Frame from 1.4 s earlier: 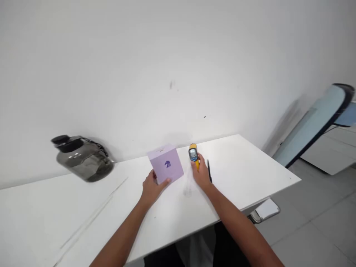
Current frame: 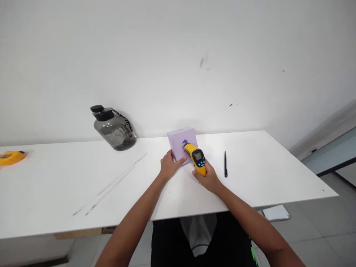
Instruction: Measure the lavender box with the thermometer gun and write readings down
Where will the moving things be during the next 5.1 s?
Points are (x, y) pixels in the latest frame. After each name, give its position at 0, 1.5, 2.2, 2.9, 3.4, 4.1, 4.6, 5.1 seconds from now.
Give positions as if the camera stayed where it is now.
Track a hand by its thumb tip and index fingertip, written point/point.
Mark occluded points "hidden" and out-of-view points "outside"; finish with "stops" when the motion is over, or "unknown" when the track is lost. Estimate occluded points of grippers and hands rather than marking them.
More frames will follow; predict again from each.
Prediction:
yellow thermometer gun: (197, 159) (201, 154) (213, 147) (205, 151) stops
right hand: (194, 171)/(194, 164) (196, 166)/(197, 160) (208, 157)/(214, 148) (203, 159)/(208, 150) (203, 159)/(207, 151) stops

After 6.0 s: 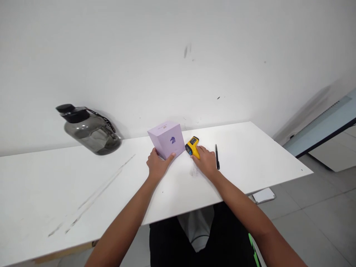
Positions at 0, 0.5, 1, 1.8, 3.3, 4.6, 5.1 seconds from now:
yellow thermometer gun: (193, 147) (195, 143) (186, 150) (186, 150) (195, 137) stops
black pen: (217, 157) (217, 157) (217, 157) (217, 157) (217, 157) (210, 149) (210, 150)
right hand: (193, 155)/(196, 146) (195, 150)/(197, 144) (190, 157)/(185, 155) (190, 158)/(186, 153) (208, 141)/(202, 136) (202, 142)/(204, 137) (200, 145)/(203, 138)

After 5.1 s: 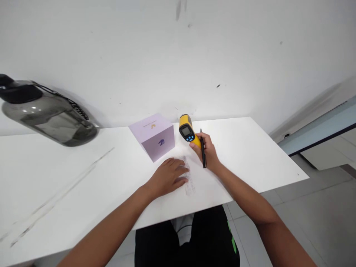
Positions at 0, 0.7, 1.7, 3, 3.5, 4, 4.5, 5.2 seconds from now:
yellow thermometer gun: (189, 131) (193, 138) (193, 138) (193, 138) (193, 138) (193, 136) (195, 130) (174, 148)
black pen: (202, 150) (217, 161) (205, 159) (202, 158) (192, 165) (189, 162) stops
left hand: (186, 179)/(189, 172) (187, 189)/(189, 180) (187, 190)/(189, 181) (187, 190)/(189, 181) (184, 180)/(182, 179) (163, 149)/(122, 135) (161, 147)/(136, 131) (147, 143)/(140, 137)
right hand: (191, 143)/(196, 135) (195, 148)/(197, 151) (187, 158)/(200, 165) (188, 159)/(199, 167) (195, 155)/(189, 149) (193, 145)/(197, 132) (193, 141)/(201, 131) (167, 168)/(175, 164)

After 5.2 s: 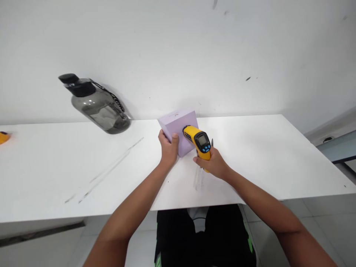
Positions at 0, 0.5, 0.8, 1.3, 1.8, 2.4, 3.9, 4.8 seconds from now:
yellow thermometer gun: (200, 141) (201, 143) (203, 141) (220, 129) (221, 126) (219, 127) (224, 131) (224, 131)
black pen: (212, 143) (212, 143) (212, 143) (212, 143) (212, 143) (212, 143) (237, 147) (230, 155)
left hand: (175, 134)/(167, 128) (179, 136)/(168, 129) (180, 135)/(168, 128) (178, 135)/(168, 125) (175, 133)/(168, 124) (177, 133)/(166, 124) (210, 174)/(206, 156) (211, 175)/(209, 157)
right hand: (192, 159)/(199, 156) (196, 159)/(197, 154) (196, 158)/(200, 149) (223, 134)/(216, 135) (218, 139)/(220, 124) (217, 138)/(221, 124) (216, 147)/(210, 152) (208, 153)/(214, 162)

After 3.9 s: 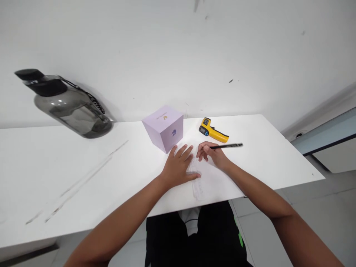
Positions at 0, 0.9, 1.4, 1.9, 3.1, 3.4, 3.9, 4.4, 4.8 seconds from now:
yellow thermometer gun: (211, 131) (211, 131) (211, 131) (211, 131) (211, 131) (211, 131) (209, 129) (216, 118) (204, 139)
black pen: (224, 146) (217, 154) (216, 154) (216, 155) (195, 158) (189, 158) stops
left hand: (200, 175)/(195, 157) (200, 176)/(198, 158) (200, 176)/(197, 158) (199, 175)/(197, 158) (185, 153)/(183, 143) (174, 141)/(144, 125) (173, 139)/(150, 125) (172, 137)/(152, 126) (170, 135)/(154, 130)
right hand: (204, 146)/(199, 153) (196, 154)/(203, 162) (197, 153)/(204, 162) (197, 153)/(205, 162) (202, 149)/(197, 143) (202, 149)/(195, 143) (209, 138)/(216, 128) (217, 132)/(224, 120) (199, 152)/(200, 148)

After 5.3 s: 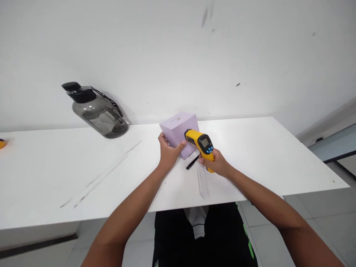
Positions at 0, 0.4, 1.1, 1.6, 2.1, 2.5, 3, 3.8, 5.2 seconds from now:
lavender box: (180, 133) (180, 134) (180, 134) (169, 128) stops
yellow thermometer gun: (202, 145) (203, 145) (203, 145) (212, 137) (214, 137) (214, 138) (213, 137) (217, 130) (226, 137)
black pen: (194, 162) (194, 162) (194, 162) (194, 162) (194, 162) (194, 162) (194, 162) (194, 162) (200, 155)
left hand: (185, 141)/(167, 132) (184, 141)/(168, 131) (184, 140)/(169, 131) (179, 137)/(157, 128) (181, 139)/(159, 127) (181, 139)/(158, 127) (180, 138)/(158, 127) (180, 138)/(157, 126) (197, 161)/(197, 156)
right hand: (198, 159)/(203, 158) (199, 160)/(202, 157) (199, 160)/(201, 156) (206, 150)/(210, 142) (208, 150)/(211, 141) (207, 150)/(211, 141) (207, 150)/(211, 141) (213, 139)/(220, 128) (215, 136)/(217, 133)

